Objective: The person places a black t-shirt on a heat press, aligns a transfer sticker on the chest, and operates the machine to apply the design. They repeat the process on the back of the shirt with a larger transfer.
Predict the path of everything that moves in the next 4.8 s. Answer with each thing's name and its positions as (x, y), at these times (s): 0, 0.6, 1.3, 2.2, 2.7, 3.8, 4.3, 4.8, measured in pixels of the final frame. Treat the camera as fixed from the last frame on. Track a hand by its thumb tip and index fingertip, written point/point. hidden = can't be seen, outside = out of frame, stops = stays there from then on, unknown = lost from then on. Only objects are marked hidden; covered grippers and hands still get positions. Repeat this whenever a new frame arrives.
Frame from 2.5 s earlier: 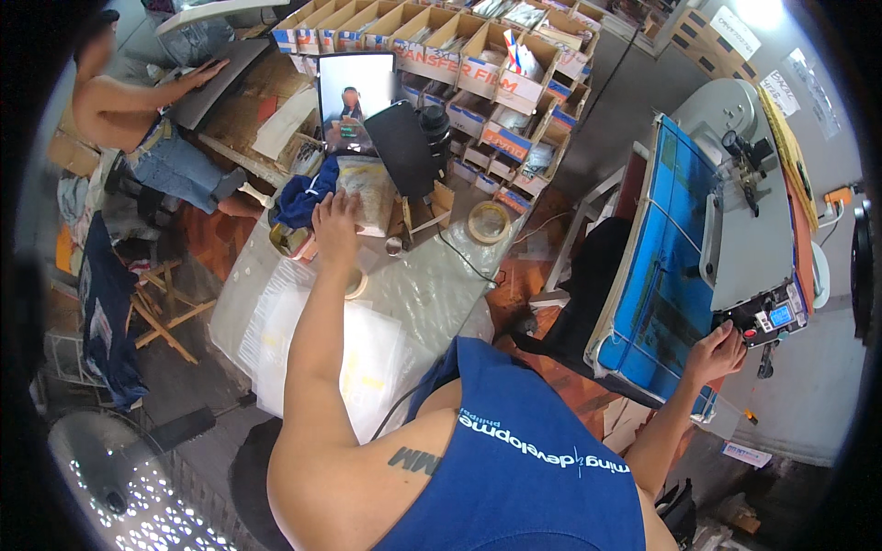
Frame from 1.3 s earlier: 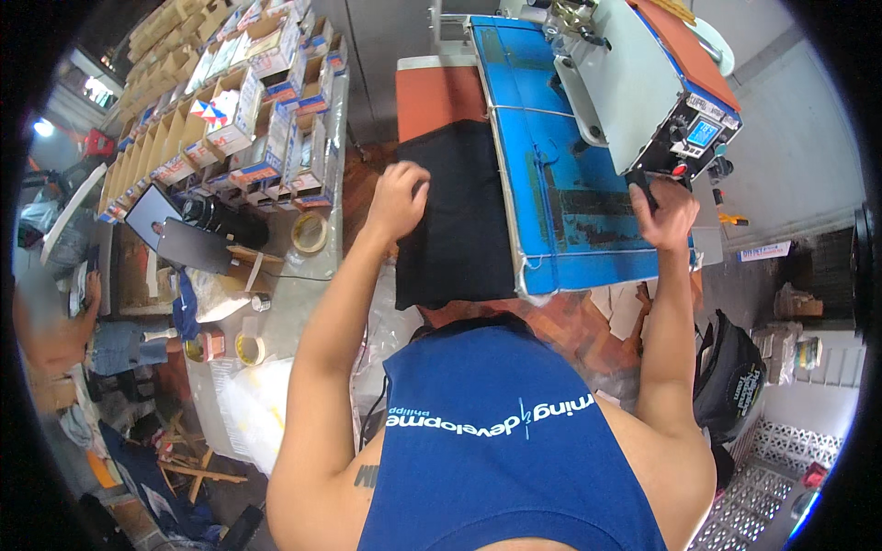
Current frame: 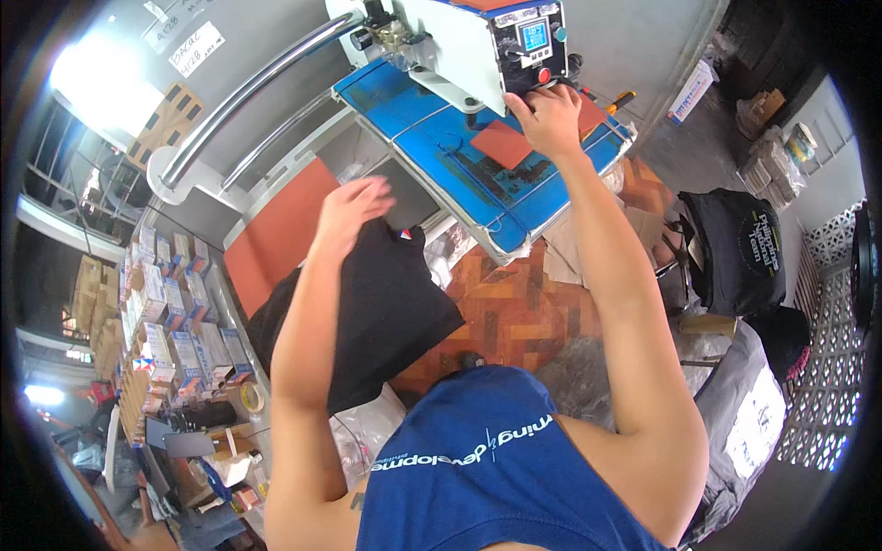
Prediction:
black t-shirt: (369, 314) (360, 305) (440, 404) (343, 342) (366, 301) (347, 347) (332, 338) (356, 365)
left hand: (373, 188)/(378, 184) (283, 321)/(277, 319) (345, 404)/(340, 398) (207, 414)/(204, 409) (273, 315)/(269, 312) (204, 395)/(201, 388) (200, 413)/(183, 403) (230, 435)/(212, 430)
right hand: (509, 100)/(524, 110) (384, 271)/(398, 279) (388, 520)/(366, 507) (431, 242)/(426, 236) (382, 213)/(387, 206) (425, 226)/(397, 216) (416, 205)/(396, 194) (438, 234)/(411, 226)

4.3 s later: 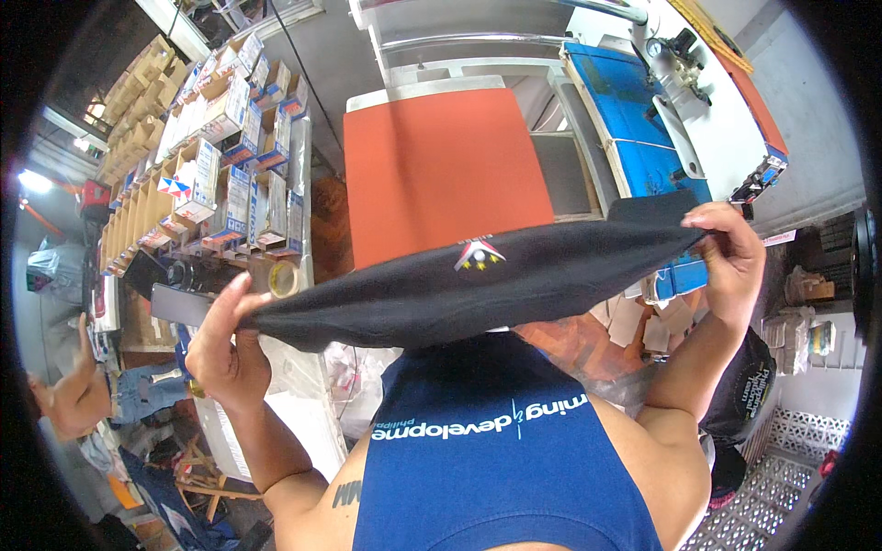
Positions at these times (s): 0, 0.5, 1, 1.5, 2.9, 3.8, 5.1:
black t-shirt: (469, 289) (474, 323) (465, 276) (438, 196) (447, 210) (446, 214) (420, 206)
left hand: (259, 308)/(243, 284) (284, 354)/(258, 336) (223, 312)/(217, 309) (170, 181)/(168, 182) (394, 114)/(387, 99) (340, 300)/(347, 298) (351, 328)/(351, 325)
right hand: (684, 239)/(687, 224) (676, 269)/(670, 251) (690, 224)/(688, 223) (691, 92)/(689, 89) (458, 102)/(472, 87) (565, 264)/(563, 271) (594, 202)/(595, 205)

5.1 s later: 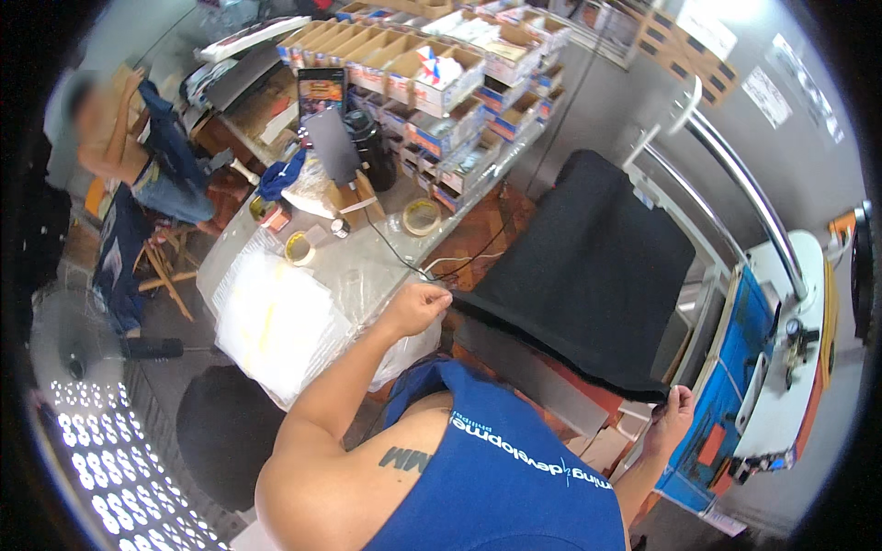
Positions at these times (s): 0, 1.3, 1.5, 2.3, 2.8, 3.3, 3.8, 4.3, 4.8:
left hand: (448, 307)/(448, 304) (337, 150)/(335, 144) (339, 159)/(337, 156) (335, 138)/(334, 137) (264, 146)/(263, 146) (324, 76)/(320, 71) (332, 82)/(327, 58) (347, 76)/(337, 69) (339, 73)/(336, 67)
right hand: (676, 387)/(674, 389) (631, 350)/(635, 359) (630, 349)/(636, 358) (627, 352)/(633, 357) (625, 361)/(628, 353) (615, 363)/(619, 355) stops

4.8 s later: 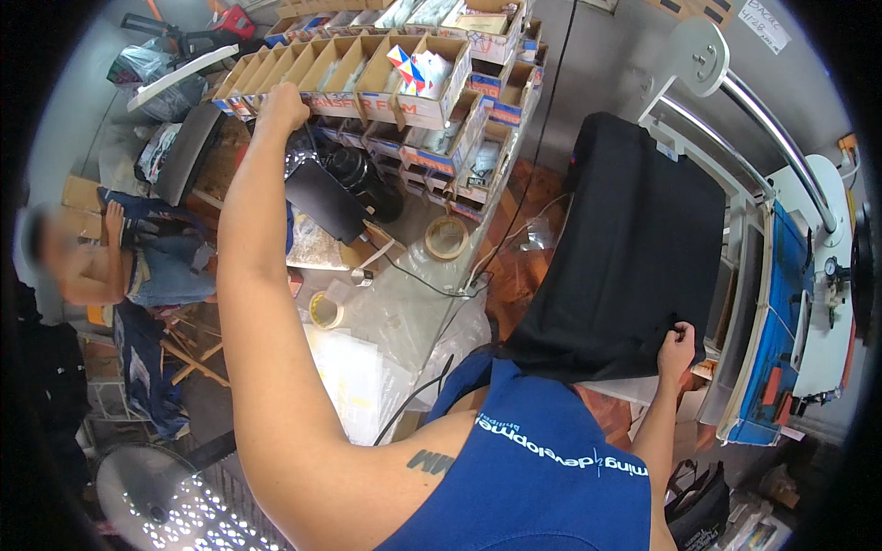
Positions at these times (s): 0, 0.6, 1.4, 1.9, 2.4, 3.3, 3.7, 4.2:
black t-shirt: (631, 255) (631, 255) (631, 256) (632, 256) (631, 255) (671, 275) (663, 286) (682, 296)
left hand: (297, 108)/(290, 102) (299, 110)/(289, 104) (300, 111)/(290, 104) (300, 111)/(291, 104) (301, 112)/(291, 105) (635, 366)/(630, 351) (601, 384)/(594, 371) (668, 371)/(679, 356)

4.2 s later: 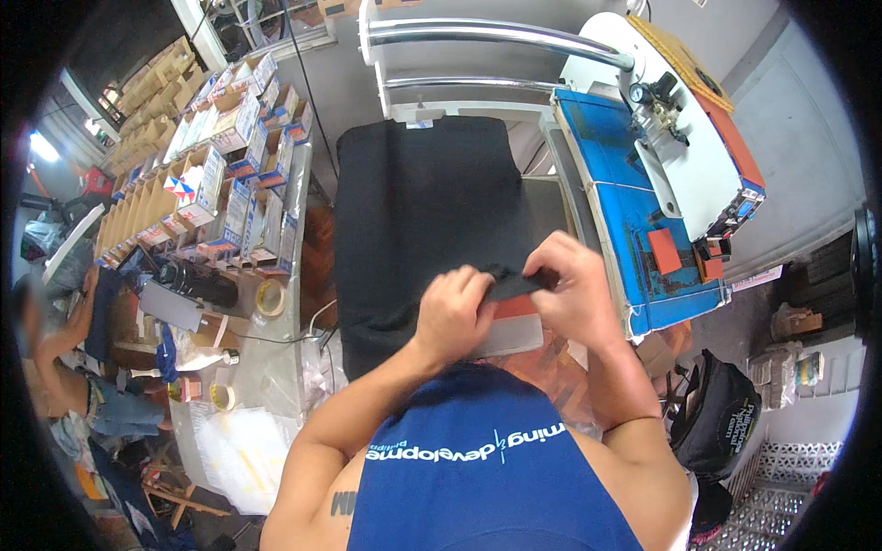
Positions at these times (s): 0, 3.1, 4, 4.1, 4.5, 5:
black t-shirt: (427, 227) outside (435, 249) stops
left hand: (487, 304)/(486, 283) (129, 18)/(131, 24) (335, 360)/(336, 359) (334, 347)/(338, 348) (331, 337)/(339, 337) (338, 320)/(348, 316)
right hand: (541, 284)/(538, 269) outside (560, 324)/(561, 315) (557, 317)/(554, 313) (560, 309)/(552, 313) (557, 296)/(547, 300)

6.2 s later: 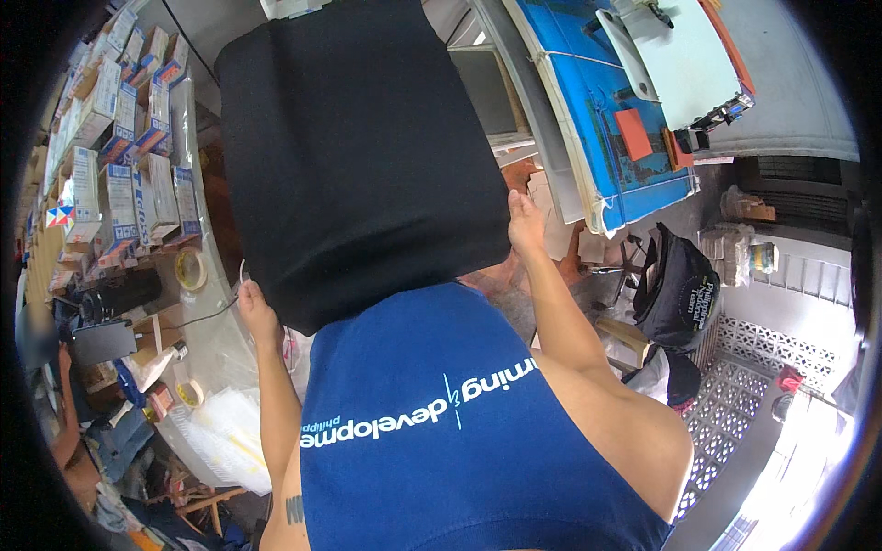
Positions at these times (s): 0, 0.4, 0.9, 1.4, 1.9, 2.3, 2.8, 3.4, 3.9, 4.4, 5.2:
black t-shirt: (361, 158) (355, 151) (349, 145) (336, 144) (349, 147) (354, 147) (347, 146) (355, 138) (352, 141) (360, 153) (359, 159)
left hand: (252, 279)/(262, 274) (286, 277)/(299, 272) (205, 116)/(233, 110) (208, 87)/(212, 105) (210, 86)/(218, 97) (219, 81)/(223, 95) (207, 80)/(215, 90) (258, 63)/(248, 53) (275, 61)/(260, 47) (257, 278)/(269, 274) (260, 290)/(272, 285)
right hand: (507, 192)/(504, 202) (490, 207)/(480, 206) (445, 21)/(444, 27) (445, 13)/(446, 26) (455, 22)/(454, 34) (447, 27)/(455, 42) (456, 21)/(463, 36) (425, 21)/(436, 13) (379, 20)/(399, 11) (502, 193)/(488, 202) (515, 199)/(503, 199)

